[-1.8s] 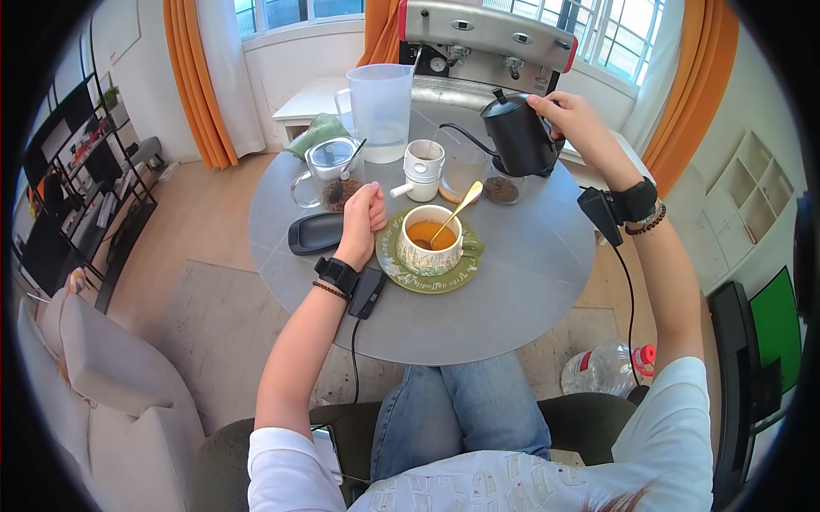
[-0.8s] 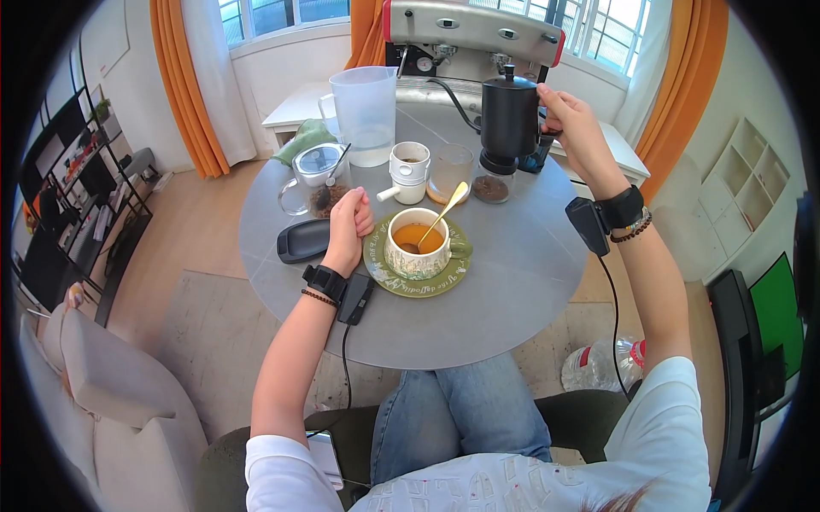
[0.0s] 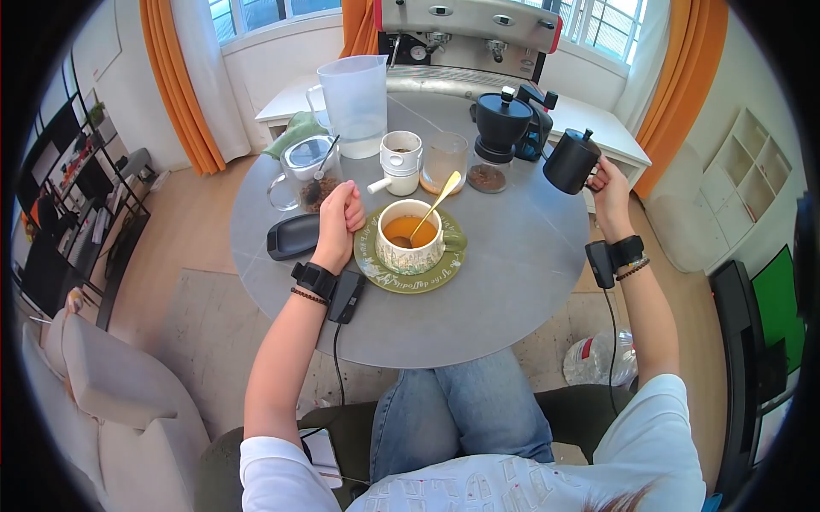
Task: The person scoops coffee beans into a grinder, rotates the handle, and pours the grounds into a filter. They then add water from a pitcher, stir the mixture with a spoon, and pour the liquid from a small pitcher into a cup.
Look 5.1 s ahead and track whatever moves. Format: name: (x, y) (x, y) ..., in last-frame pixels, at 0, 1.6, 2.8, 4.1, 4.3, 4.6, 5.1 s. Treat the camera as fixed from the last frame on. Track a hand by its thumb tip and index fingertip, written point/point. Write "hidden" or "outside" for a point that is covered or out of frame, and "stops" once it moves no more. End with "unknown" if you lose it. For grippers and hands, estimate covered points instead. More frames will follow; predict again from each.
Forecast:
black gooseneck kettle: (571, 163) (547, 184) stops
left hand: (350, 182)/(355, 197) (354, 181)/(358, 197) (389, 166)/(359, 132) (368, 203)/(360, 211) (363, 203)/(356, 207) (355, 192)/(352, 186) (364, 198)/(359, 198)
right hand: (603, 154)/(597, 164) (586, 158)/(585, 148) (442, 176)/(442, 176) (451, 161)/(444, 175) (458, 159)/(450, 170) (452, 171)/(447, 174) (459, 162)/(456, 167)

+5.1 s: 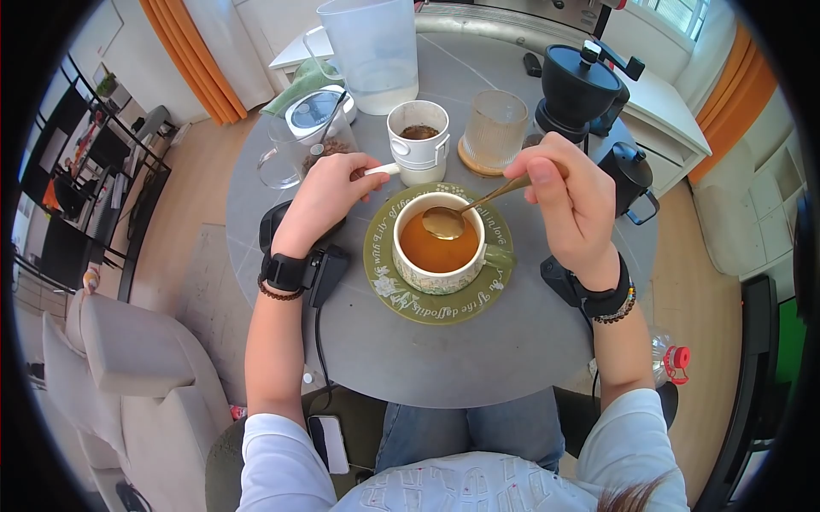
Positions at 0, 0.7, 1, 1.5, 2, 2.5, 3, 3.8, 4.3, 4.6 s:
gold spoon: (479, 202) (482, 207) (478, 200) (489, 212) (479, 211) (499, 163) (486, 50) (436, 87) (422, 105) (434, 102)
left hand: (381, 178)/(375, 176) (398, 184)/(390, 185) (395, 187)/(386, 181) (393, 189)/(389, 182) (389, 182)/(386, 170) (393, 185)/(388, 175) (396, 189)/(391, 184) stops
right hand: (526, 164)/(517, 167) (513, 162)/(509, 172) (523, 149)/(511, 164) (536, 148)/(517, 167) (515, 159)/(508, 164) (579, 114)/(548, 113) outside (434, 31)/(446, 36) (407, 73)/(420, 71) (419, 60)/(436, 63)

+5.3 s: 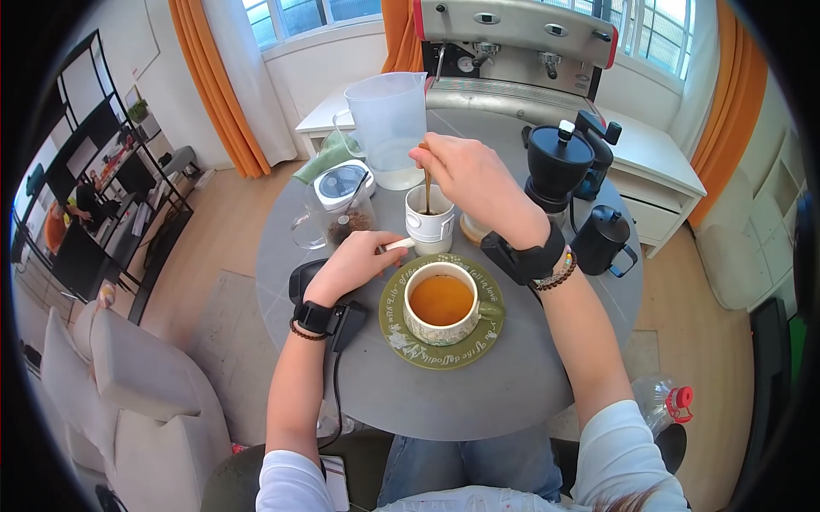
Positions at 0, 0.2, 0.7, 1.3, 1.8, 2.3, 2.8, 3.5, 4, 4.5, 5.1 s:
left hand: (404, 251)/(403, 246) (406, 237)/(402, 218) (407, 229)/(399, 231) (408, 225)/(399, 238) stops

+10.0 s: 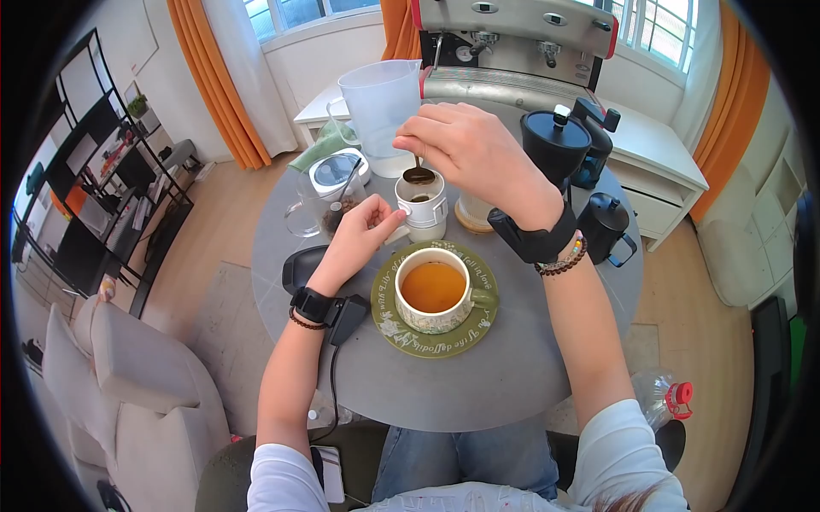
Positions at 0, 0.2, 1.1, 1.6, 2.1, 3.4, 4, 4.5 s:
gold spoon: (418, 161) (419, 161) (420, 164) (417, 177) (413, 182) (426, 165) (418, 180) (418, 175)
left hand: (404, 213)/(386, 227) (404, 213)/(386, 227) (403, 213)/(388, 225) (405, 216)/(394, 228) (405, 216)/(396, 227) (404, 212)/(394, 223) (399, 210)/(396, 214) (399, 211)/(398, 215)
right hand: (402, 145)/(413, 139) (402, 148)/(414, 141) (409, 138)/(419, 135) (403, 148)/(416, 146) (397, 157)/(410, 155) (424, 120)/(440, 132) (406, 152)/(423, 159) (408, 145)/(424, 153)

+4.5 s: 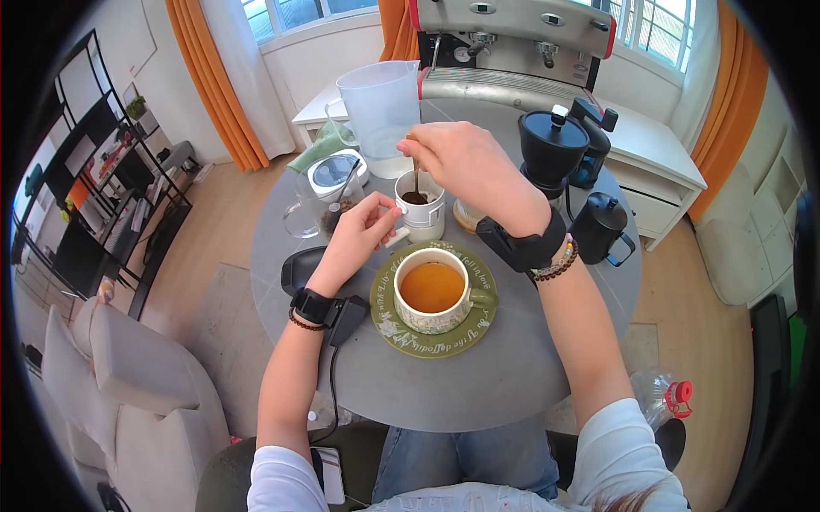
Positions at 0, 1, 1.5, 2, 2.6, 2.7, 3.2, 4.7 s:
gold spoon: (416, 175) (420, 159) (417, 174) (422, 161) (416, 169) (419, 167) (412, 184) (420, 182)
right hand: (406, 145)/(422, 153) (404, 134)/(422, 133) (402, 159)/(411, 152) (406, 144)/(420, 139) (404, 141)/(420, 142) (406, 135)/(423, 138) (392, 157)/(409, 155) (402, 155)/(422, 157)

